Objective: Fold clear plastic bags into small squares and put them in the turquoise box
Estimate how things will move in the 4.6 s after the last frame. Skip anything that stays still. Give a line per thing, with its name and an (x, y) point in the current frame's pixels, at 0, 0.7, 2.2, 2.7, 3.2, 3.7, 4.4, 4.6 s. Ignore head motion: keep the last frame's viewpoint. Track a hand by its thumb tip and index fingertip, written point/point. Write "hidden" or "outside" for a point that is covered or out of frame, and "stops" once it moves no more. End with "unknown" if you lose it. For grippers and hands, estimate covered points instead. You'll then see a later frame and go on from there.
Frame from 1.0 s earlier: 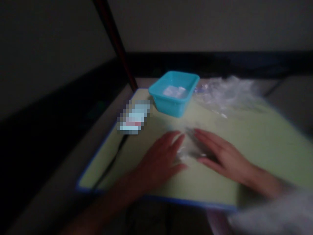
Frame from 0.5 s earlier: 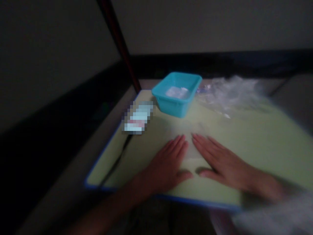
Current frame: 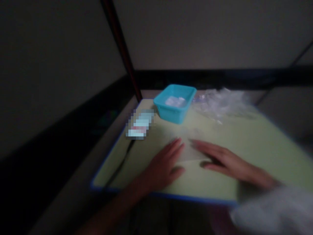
clear plastic bag: (187, 144) (189, 142) (191, 157) (189, 154) (190, 154) (187, 154) (186, 153) (184, 153)
left hand: (182, 171)/(185, 148) (178, 162)/(182, 154) (189, 137)/(191, 132) (181, 159)/(180, 137) (173, 154)/(175, 137) (176, 167)/(182, 157) (175, 164)/(181, 154) (171, 155)/(176, 151)
right hand: (205, 168)/(195, 150) (217, 153)/(209, 150) (217, 160)/(221, 163) (205, 164)/(194, 134) (217, 166)/(209, 162) (222, 176)/(211, 172) (209, 157)/(198, 154) (207, 156)/(197, 152)

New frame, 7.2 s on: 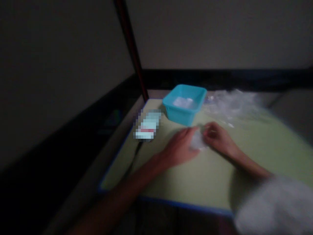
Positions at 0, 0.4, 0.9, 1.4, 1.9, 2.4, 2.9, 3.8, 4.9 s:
clear plastic bag: (195, 140) (192, 141) (191, 141) (192, 141) (191, 144) (186, 143) (189, 144) (193, 154) (193, 150)
left hand: (195, 150)/(197, 131) (204, 157)/(202, 137) (205, 163)/(204, 140) (205, 168)/(208, 147) (201, 162)/(193, 139) (187, 154)/(181, 136) (175, 159)/(172, 135) (182, 160)/(185, 144) (193, 176)/(192, 169)
right hand: (204, 137)/(204, 130) (203, 140)/(203, 128) (205, 137)/(206, 127) (211, 138)/(205, 131) (197, 151)/(190, 136) (197, 150)/(191, 136) (206, 139)/(198, 133) (211, 171)/(201, 169) (212, 167)/(210, 168)

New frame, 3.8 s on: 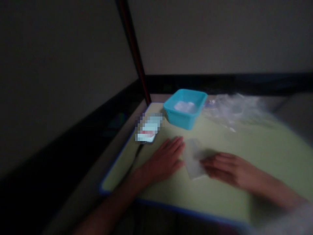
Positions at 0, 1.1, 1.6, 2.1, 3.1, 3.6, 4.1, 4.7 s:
clear plastic bag: (194, 158) (193, 154) (192, 150) (194, 151) (194, 150) (196, 155) (198, 150) (198, 147)
left hand: (182, 164)/(186, 147) (193, 181)/(192, 173) (201, 200)/(206, 170) (202, 200)/(208, 171) (199, 197)/(206, 169) (190, 173)/(193, 171) (187, 154)/(186, 161) (188, 150)/(187, 155)
right hand: (212, 176)/(202, 174) (213, 172)/(210, 173) (215, 172)/(214, 174) (223, 173)/(220, 179) (215, 172)/(212, 174) (215, 173)/(209, 170) (207, 155)/(209, 155) (207, 152)/(208, 138)

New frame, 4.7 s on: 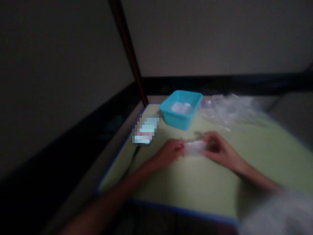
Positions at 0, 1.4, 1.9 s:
left hand: (185, 151)/(184, 156) (184, 171)/(186, 147) (187, 157)/(184, 145)
right hand: (203, 152)/(204, 138) (205, 160)/(203, 166) (202, 145)/(202, 146)

